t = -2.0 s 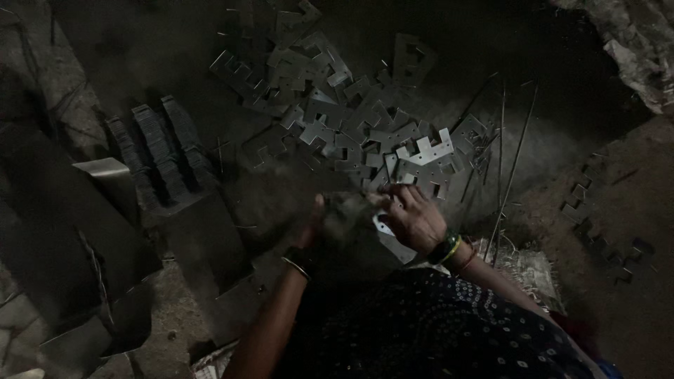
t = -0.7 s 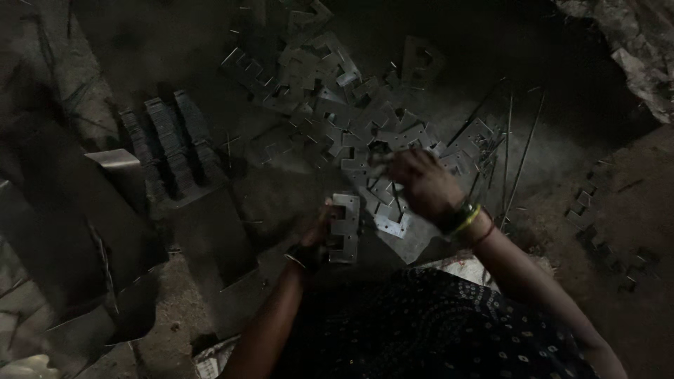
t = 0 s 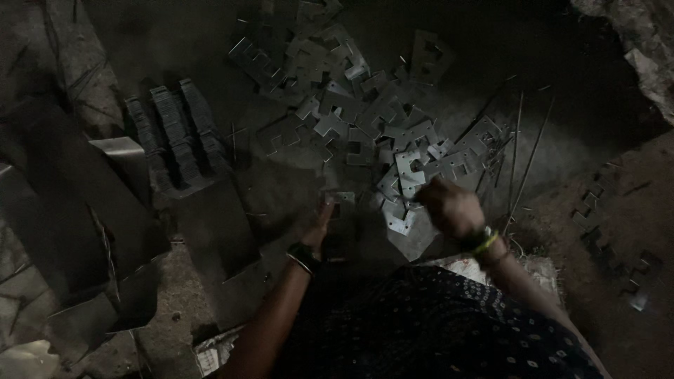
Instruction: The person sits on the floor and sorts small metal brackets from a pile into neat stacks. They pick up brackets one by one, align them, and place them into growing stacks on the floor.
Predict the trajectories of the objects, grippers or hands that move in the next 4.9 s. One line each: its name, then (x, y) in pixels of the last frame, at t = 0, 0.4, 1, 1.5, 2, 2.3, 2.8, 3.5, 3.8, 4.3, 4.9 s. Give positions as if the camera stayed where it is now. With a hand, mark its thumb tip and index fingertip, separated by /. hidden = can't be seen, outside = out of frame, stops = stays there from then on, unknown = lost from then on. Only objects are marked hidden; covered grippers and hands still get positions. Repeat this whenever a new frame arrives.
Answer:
stack of E-shaped metal brackets: (339, 225) (340, 228) hidden hidden hidden hidden (323, 217) (327, 222) (336, 222) stops
E-shaped metal bracket: (397, 217) (397, 217) (368, 214) (334, 206) hidden hidden hidden hidden hidden hidden hidden
left hand: (333, 209)/(334, 198) (318, 199)/(332, 206) unknown
right hand: (420, 198)/(415, 192) (409, 184)/(425, 168) (386, 226)/(381, 207) (391, 190)/(376, 177) (397, 165)/(371, 155) (386, 165)/(389, 138) (375, 172)/(377, 157) (412, 179)/(412, 144) (407, 182)/(411, 168) (425, 185)/(425, 158) (420, 168)/(409, 147)

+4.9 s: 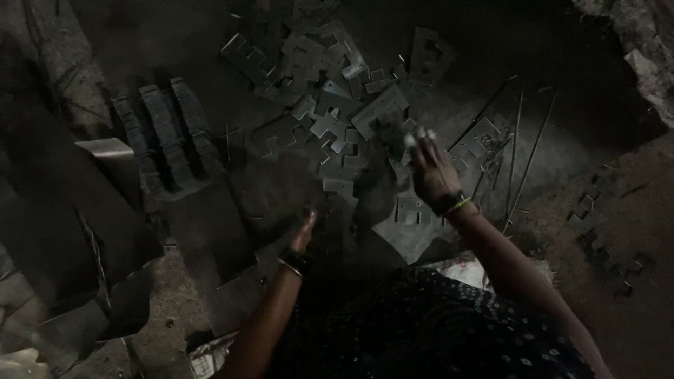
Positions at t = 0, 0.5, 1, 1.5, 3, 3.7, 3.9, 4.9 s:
stack of E-shaped metal brackets: (334, 223) (334, 225) (333, 221) (335, 223) (334, 220) (367, 207) (372, 219) (370, 220)
left hand: (309, 215)/(332, 209) (306, 212)/(327, 209) (310, 207)/(328, 208) (315, 204)/(334, 203) (319, 203)/(341, 206) (350, 194)/(350, 179) (352, 192)/(352, 176) (348, 212)/(337, 191)
right hand: (418, 167)/(407, 145) (426, 182)/(434, 162) (414, 202)/(431, 185) (421, 197)/(435, 168) (418, 213)/(421, 202) (377, 218)/(386, 190) (377, 218)/(378, 197) (387, 225)/(398, 203)

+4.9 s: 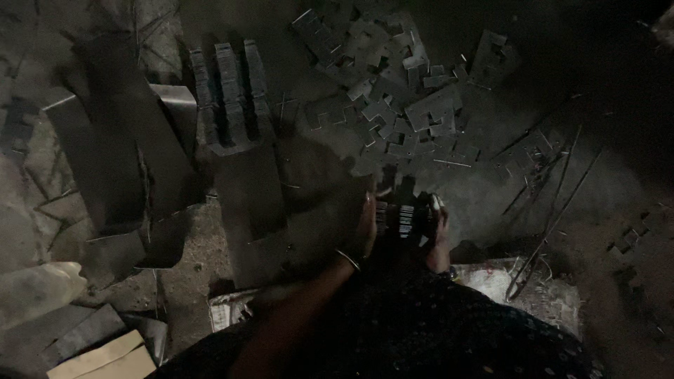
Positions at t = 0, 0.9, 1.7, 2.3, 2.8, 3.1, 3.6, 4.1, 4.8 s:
stack of E-shaped metal brackets: (403, 219) (416, 217) (240, 173) (218, 157) (218, 157) (218, 157) (240, 136) (236, 129) (202, 136)
left hand: (381, 207)/(373, 184) (403, 231)/(407, 187) (237, 182)/(240, 159) (276, 183)/(270, 156) (300, 185)/(296, 168) (195, 151)/(181, 154) (185, 138)/(182, 120) (195, 123)/(195, 114) (226, 112)/(233, 106)
right hand: (417, 228)/(434, 208) (415, 230)/(435, 206) (291, 178)/(292, 138) (319, 172)/(318, 143) (329, 198)/(322, 163) (312, 171)/(300, 120) (280, 135)/(272, 116) (264, 131)/(251, 120) (253, 98)/(244, 57)

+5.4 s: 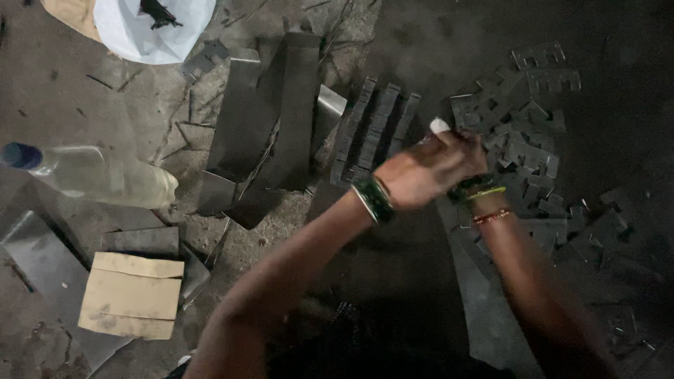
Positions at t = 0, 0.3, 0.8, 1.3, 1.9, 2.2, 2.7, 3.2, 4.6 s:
left hand: (439, 171)/(461, 164) (334, 237)/(329, 230) (330, 183)/(321, 181) (341, 169)/(337, 163) (358, 167)/(347, 159) (369, 174)/(354, 164) (354, 168)/(354, 161) (327, 148)/(327, 143) (450, 285)/(460, 269)
right hand: (438, 150)/(439, 140) (440, 163)/(440, 153) (389, 196)/(394, 181) (393, 197)/(394, 186) (387, 197)/(396, 180) (389, 198)/(392, 184) (385, 198)/(390, 190) (384, 200)/(412, 171) outside

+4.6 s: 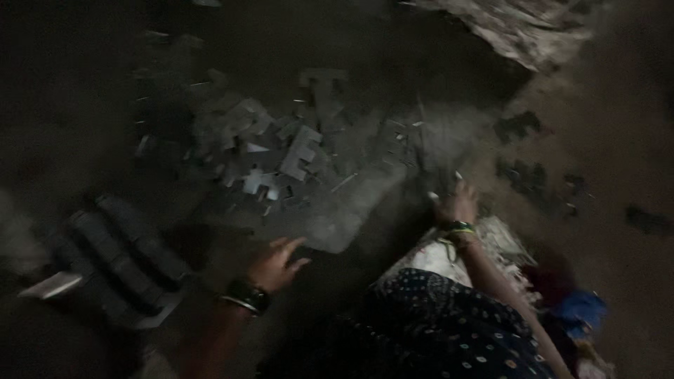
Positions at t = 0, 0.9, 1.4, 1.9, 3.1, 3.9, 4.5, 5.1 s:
long thin metal rod: (424, 147) (174, 82) (275, 141) (188, 162) (293, 203) (340, 145) (409, 141) (401, 139)
left hand: (309, 258)/(304, 235) (277, 283)/(236, 246) (263, 273)/(234, 243) (252, 259)/(226, 237) (293, 265)/(252, 222) (292, 252)/(256, 227) (286, 234)/(270, 230) (271, 226)/(275, 224)
right hand: (434, 197)/(460, 179) (237, 128)/(239, 104) (346, 192)/(340, 168) (280, 184)/(275, 167) (378, 221)/(376, 199) (376, 223)/(381, 197) (422, 217)/(421, 185) (318, 182)/(320, 174)

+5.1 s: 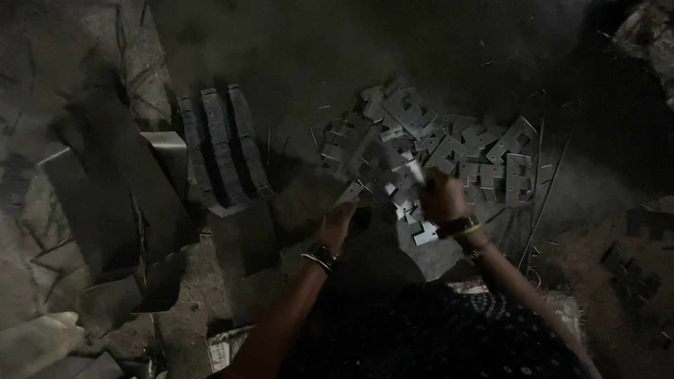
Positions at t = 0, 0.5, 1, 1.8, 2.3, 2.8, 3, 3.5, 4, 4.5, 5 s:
stack of E-shaped metal brackets: (351, 202) (335, 227) (334, 230) (340, 242) (336, 235) (337, 231) (333, 226) (336, 237) (329, 237) (321, 231) (330, 237)
left hand: (352, 207)/(353, 205) (336, 212)/(332, 206) (319, 211)/(339, 217) (347, 230)/(344, 222) (332, 245)/(339, 211) (330, 221)/(330, 227) (331, 229)/(327, 218) (327, 231)/(332, 210) (326, 219)/(325, 215) (325, 219)/(319, 211) (319, 213)/(318, 212)
right hand: (418, 190)/(422, 183) (386, 205)/(395, 177) (382, 232)/(381, 216) (402, 231)/(404, 225) (392, 203)/(394, 189) (391, 177)/(400, 142) (400, 178)/(402, 149) (388, 188)/(385, 186) (369, 163)/(347, 158) (381, 159)/(352, 155) (377, 158)/(344, 149)

